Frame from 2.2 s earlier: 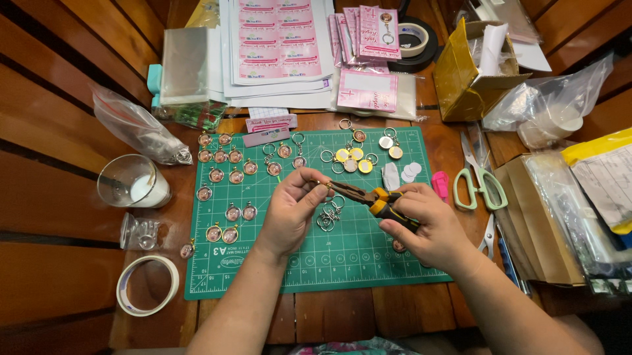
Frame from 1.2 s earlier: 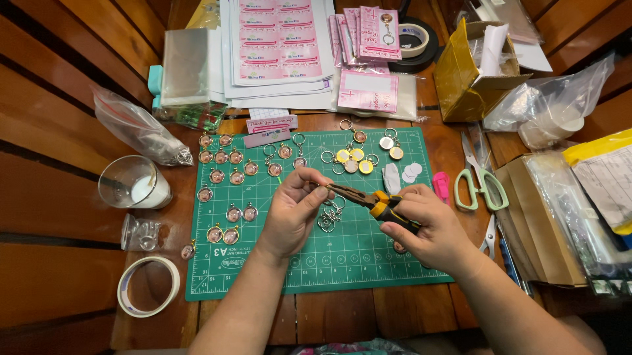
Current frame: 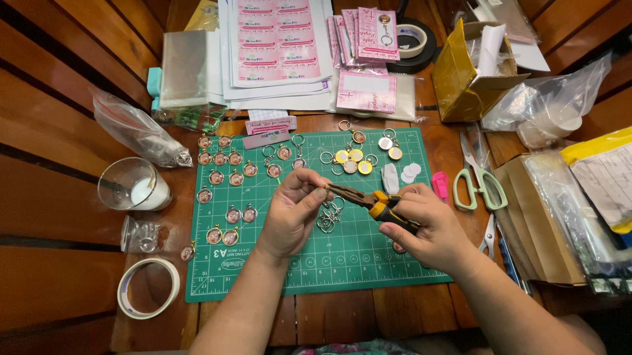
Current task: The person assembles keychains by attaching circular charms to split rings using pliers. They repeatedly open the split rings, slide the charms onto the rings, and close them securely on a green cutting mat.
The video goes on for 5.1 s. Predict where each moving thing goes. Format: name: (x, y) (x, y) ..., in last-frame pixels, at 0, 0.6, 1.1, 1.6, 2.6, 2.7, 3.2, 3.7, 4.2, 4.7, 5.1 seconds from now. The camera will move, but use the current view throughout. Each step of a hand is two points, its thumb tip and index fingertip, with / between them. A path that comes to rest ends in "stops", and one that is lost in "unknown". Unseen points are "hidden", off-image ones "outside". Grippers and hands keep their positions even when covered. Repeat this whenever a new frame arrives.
pliers with yellow and black handles: (378, 205) (384, 201) (388, 205) (390, 205) (393, 201) (393, 201) (396, 206) (397, 208) (395, 199) (394, 203) (395, 205)
gold-rimmed photo keychain: (323, 188) (323, 187) (326, 192) (326, 192) (325, 192) (326, 193) (327, 198) stops
left hand: (324, 190)/(320, 184) (328, 188)/(330, 182) (334, 197)/(336, 189) (332, 197)/(334, 189) (336, 197)/(336, 191) (336, 198)/(337, 193) (336, 201)/(337, 197) (335, 199)/(337, 200) (332, 198)/(336, 200) (332, 201)/(333, 202) (331, 203)/(333, 203)
right hand: (381, 226)/(394, 227) (386, 222)/(398, 214) (395, 227)/(403, 220) (394, 225)/(406, 218) (398, 217)/(409, 209) (394, 216)/(404, 209) (397, 222)/(405, 216) (402, 223)/(409, 218) (399, 212)/(406, 205) (397, 219)/(406, 213) (397, 223)/(407, 215)

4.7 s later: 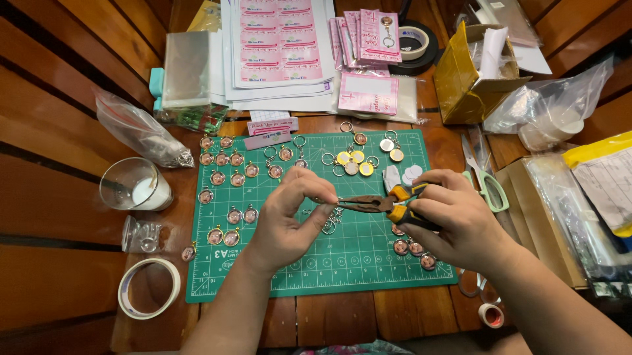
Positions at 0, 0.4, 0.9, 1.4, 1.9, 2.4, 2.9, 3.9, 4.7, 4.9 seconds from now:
pliers with yellow and black handles: (395, 204) (396, 206) (401, 205) (401, 203) (402, 209) (401, 204) (400, 207) (405, 201) (387, 173) (375, 177)
gold-rimmed photo keychain: (327, 201) (327, 202) (325, 197) (325, 198) (324, 202) (325, 200) (324, 199) (328, 194) (354, 201) (353, 201)
left hand: (334, 202)/(334, 203) (332, 204)/(335, 205) (332, 199)/(334, 195) (333, 202)/(335, 198) (334, 207)/(337, 205) (333, 205)/(338, 203) (332, 203)/(336, 201) (331, 192)/(339, 188) (353, 200)/(359, 198) (350, 201)/(356, 196)
right hand: (398, 221)/(407, 214) (399, 225)/(408, 217) (408, 219)/(419, 220) (404, 216)/(415, 213) (409, 222)/(420, 217) (404, 219)/(415, 213) (401, 225)/(413, 220) (406, 220)/(419, 217) (355, 212)/(368, 193) (350, 220)/(371, 209)

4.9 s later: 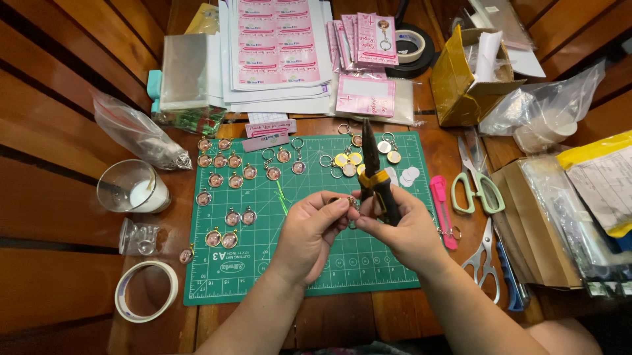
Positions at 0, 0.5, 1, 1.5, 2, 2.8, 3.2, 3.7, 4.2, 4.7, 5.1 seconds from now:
pliers with yellow and black handles: (373, 177) (452, 160) (448, 182) (459, 191) (476, 208) stops
gold-rimmed photo keychain: (352, 202) (375, 215) (396, 227) (393, 228) (394, 229) (394, 229) (394, 229) hidden hidden hidden hidden
silver split ring with chain: hidden hidden (335, 207) (335, 207) (335, 207) (335, 207) (335, 207) (335, 207) (335, 212) (336, 216) (325, 198)
tiny metal jump ring: hidden hidden (306, 214) (306, 214) (306, 214) (306, 214) (304, 214) (335, 191) (378, 227) (388, 232) (387, 228)
left hand: (348, 201)/(354, 197) (376, 223)/(373, 205) (402, 234)/(399, 221) (402, 236)/(393, 224) (283, 201)/(279, 195) (243, 209)/(242, 207) (245, 208)/(245, 205) (278, 213)/(280, 210) (342, 213)/(339, 204) (346, 220)/(331, 204) (332, 190)/(320, 197)
right hand: (349, 221)/(369, 210) (414, 196)/(440, 197) (431, 203)/(442, 201) (445, 210)/(462, 211) (467, 225)/(486, 233) (339, 215)/(334, 204) (308, 216)/(310, 213) (337, 194)/(336, 186) (381, 232)/(381, 221) (387, 236)/(388, 227) (388, 232)/(391, 221)

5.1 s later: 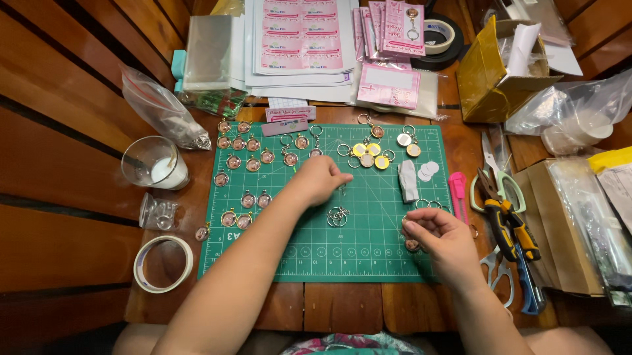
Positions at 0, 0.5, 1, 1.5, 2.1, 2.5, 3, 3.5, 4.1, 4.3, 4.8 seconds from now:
silver split ring with chain: (343, 187) (338, 197) (342, 206) (340, 187) (343, 197) (343, 191) (346, 191) (369, 196) (392, 195) (390, 196) (396, 199)
tiny metal jump ring: (404, 221) (382, 220) (377, 220) (379, 220) (377, 211) (368, 199) (366, 195) (377, 191) (396, 185) (397, 188) (405, 190)
left hand: (350, 179)/(337, 185) (337, 187)/(332, 188) (350, 199)/(346, 191) (350, 190)/(349, 187) (351, 189)/(348, 189) (360, 196)/(359, 187) (363, 193)/(360, 182) (373, 194)/(376, 192) (379, 214)/(386, 212) (379, 216)/(382, 215) (388, 236)/(380, 230)
right hand: (405, 225)/(408, 214) (385, 222)/(383, 212) (379, 221)/(379, 211) (382, 222)/(382, 214) (379, 212)/(379, 205) (369, 201)/(369, 194) (367, 197)/(369, 190) (379, 188)/(376, 183) (401, 189)/(401, 184) (406, 193)/(405, 184) (411, 195)/(406, 190)

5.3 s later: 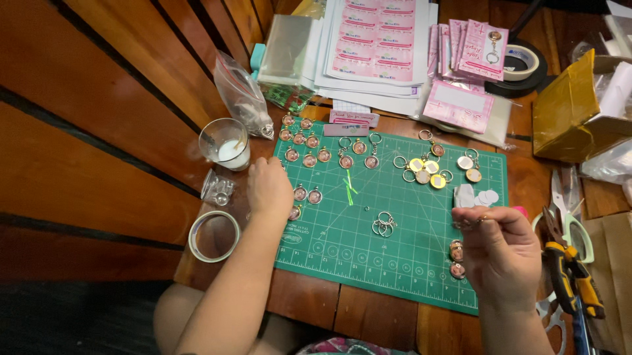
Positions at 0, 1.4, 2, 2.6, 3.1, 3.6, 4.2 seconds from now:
silver split ring with chain: (470, 222) (429, 200) (427, 217) (434, 213) (429, 217) (429, 217) (435, 222)
silver-rimmed round photo charm: hidden (420, 194) (421, 211) (423, 213) (419, 217) (415, 215) (424, 218)
tiny metal jump ring: (485, 219) (432, 191) hidden hidden hidden hidden hidden
left hand: (271, 173)/(276, 166) (421, 195)/(425, 181) (419, 213)/(434, 201) (439, 220)/(439, 209) (425, 214)/(435, 217) (430, 219)/(435, 216) (433, 216)/(441, 206)
right hand: (488, 223)/(484, 217) (436, 193)/(437, 187) (434, 211)/(432, 210) (439, 211)/(438, 208) (434, 217)/(432, 216) (443, 214)/(442, 216) (450, 218)/(445, 220)

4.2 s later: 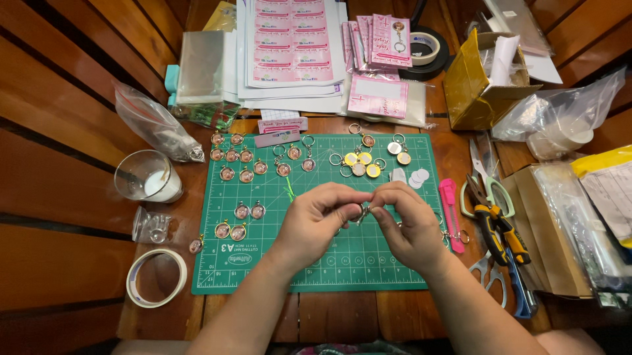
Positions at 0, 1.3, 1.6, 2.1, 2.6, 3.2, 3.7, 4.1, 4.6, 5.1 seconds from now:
pliers with yellow and black handles: (488, 215) (488, 215) (488, 215) (488, 215) (488, 215) (488, 215) (489, 213) (487, 212) (458, 196) (393, 208)
silver split ring with chain: (362, 212) (360, 219) (359, 214) (361, 207) (364, 210) (363, 205) (358, 199) (355, 197) (356, 196) (344, 194)
silver-rimmed round photo charm: (354, 210) hidden hidden (350, 204) (355, 205) (355, 193) (349, 187) (345, 184) (347, 181) (334, 180)
left hand: (359, 207)/(364, 196) (357, 219)/(361, 226) (352, 215)/(354, 223) (355, 214)/(360, 203) (367, 217)/(365, 204) (372, 199)/(371, 192) (360, 193)/(360, 186) (356, 191)/(355, 183) (360, 188)/(360, 180) (345, 187)/(347, 179)
right hand: (375, 205)/(372, 208) (366, 220)/(367, 216) (366, 215)/(367, 214) (367, 209)/(369, 211) (373, 213)/(376, 211) (371, 201)/(374, 199) (481, 219)/(500, 207) (477, 232)/(498, 229) (465, 212)/(455, 215) (396, 232)/(402, 231)

